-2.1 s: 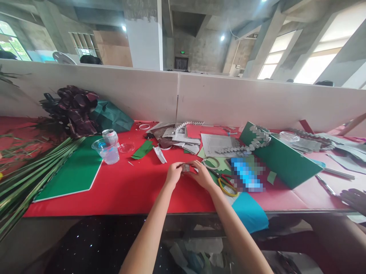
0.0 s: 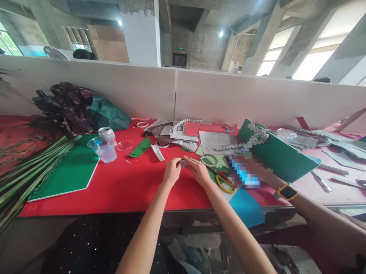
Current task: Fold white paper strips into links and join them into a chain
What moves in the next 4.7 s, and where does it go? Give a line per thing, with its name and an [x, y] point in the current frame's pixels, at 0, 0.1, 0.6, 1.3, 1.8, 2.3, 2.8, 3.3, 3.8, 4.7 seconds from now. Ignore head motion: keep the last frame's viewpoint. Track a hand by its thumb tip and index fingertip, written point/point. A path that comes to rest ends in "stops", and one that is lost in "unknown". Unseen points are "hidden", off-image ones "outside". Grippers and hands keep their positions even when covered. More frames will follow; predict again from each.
left hand: [182, 162]/[185, 161] [182, 162]/[185, 160] [187, 160]/[187, 159] [185, 163]/[186, 154] [184, 160]/[181, 150] [183, 159]/[179, 150] [184, 160]/[181, 151] [183, 161]/[181, 152] [182, 162]/[180, 154] [183, 163]/[184, 170]
right hand: [187, 166]/[182, 158] [188, 165]/[185, 156] [190, 161]/[191, 162] [190, 162]/[189, 162] [189, 164]/[188, 160] [188, 165]/[185, 156] [189, 164]/[186, 158] [187, 165]/[186, 160] [185, 166]/[185, 162] [185, 168]/[183, 164]

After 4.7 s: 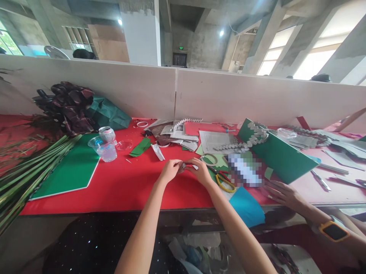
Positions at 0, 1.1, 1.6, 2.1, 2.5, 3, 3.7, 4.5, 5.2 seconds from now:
left hand: [183, 162]/[184, 169] [179, 162]/[182, 166] [179, 162]/[182, 166] [183, 161]/[184, 165] [182, 162]/[183, 166] [182, 161]/[182, 164] [187, 165]/[187, 163] [188, 166]/[188, 164] [183, 159]/[180, 158]
right hand: [185, 167]/[183, 164] [185, 170]/[183, 166] [186, 171]/[184, 167] [185, 168]/[184, 166] [185, 168]/[183, 166] [184, 167]/[183, 166] [189, 161]/[188, 162] [190, 160]/[189, 164] [185, 166]/[185, 163]

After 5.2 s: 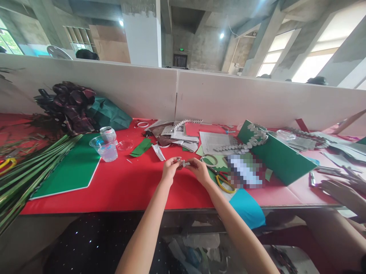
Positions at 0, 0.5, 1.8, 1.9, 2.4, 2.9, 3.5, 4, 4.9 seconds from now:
right hand: [186, 166]/[186, 164] [185, 168]/[186, 164] [186, 169]/[185, 166] [186, 169]/[185, 167] [186, 169]/[185, 167] [189, 165]/[186, 163] [192, 161]/[189, 160] [188, 163]/[188, 164] [193, 160]/[191, 158]

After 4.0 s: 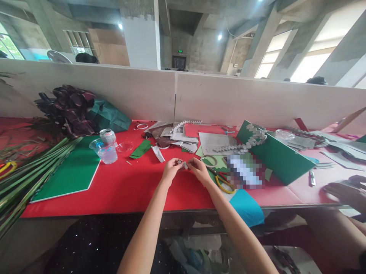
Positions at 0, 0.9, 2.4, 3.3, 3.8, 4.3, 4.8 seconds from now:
short zigzag paper chain: [184, 165] [180, 162] [169, 174] stops
white paper strip: [158, 154] [158, 154] [154, 150] [156, 155] [155, 160] [151, 161] [151, 162]
left hand: [184, 162]/[183, 162] [178, 161]/[178, 160] [152, 159]/[154, 158] [153, 159]/[152, 155] [154, 161]/[156, 160] [157, 162]/[153, 161] [154, 160]/[156, 160]
right hand: [188, 164]/[188, 165] [193, 160]/[190, 159] [161, 155]/[161, 157] [157, 161]/[158, 161] [158, 160]/[159, 164] [154, 162]/[153, 162] [156, 162]/[156, 163]

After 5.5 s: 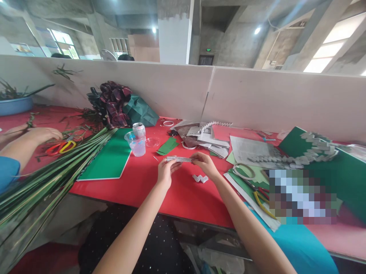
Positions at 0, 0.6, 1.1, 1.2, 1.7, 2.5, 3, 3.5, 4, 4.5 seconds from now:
white paper strip: [180, 159] [185, 162] [189, 166] [190, 166] [190, 164] [184, 162] [187, 160] [189, 170] stops
left hand: [177, 160]/[174, 158] [177, 160]/[179, 165] [193, 167]/[192, 169] [193, 167]/[192, 169] [192, 167]/[192, 168] [185, 160]/[185, 160] [185, 164]/[187, 162] [191, 169]/[192, 169] [192, 169]/[192, 171] [189, 167]/[190, 168]
right hand: [193, 161]/[190, 159] [200, 159]/[195, 159] [199, 159]/[195, 156] [198, 158]/[195, 151] [189, 160]/[186, 160] [190, 160]/[184, 158] [192, 158]/[192, 157] [189, 161]/[191, 161] [189, 160]/[187, 158] [190, 162]/[184, 156]

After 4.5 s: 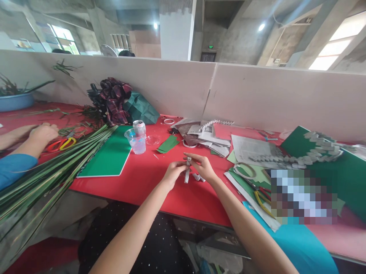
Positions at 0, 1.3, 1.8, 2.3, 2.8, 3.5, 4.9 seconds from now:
white paper strip: [188, 169] [187, 170] [188, 170] [187, 172] [186, 173] [182, 164] [185, 161]
left hand: [190, 166]/[190, 167] [190, 166]/[190, 168] [191, 167]/[191, 167] [191, 164]/[191, 167] [191, 167]/[189, 174] [183, 159]/[183, 159] [187, 159]/[183, 159]
right hand: [190, 161]/[184, 154] [190, 160]/[184, 156] [189, 161]/[185, 156] [189, 160]/[184, 158] [190, 162]/[188, 164] [187, 167]/[181, 165] [190, 159]/[189, 163]

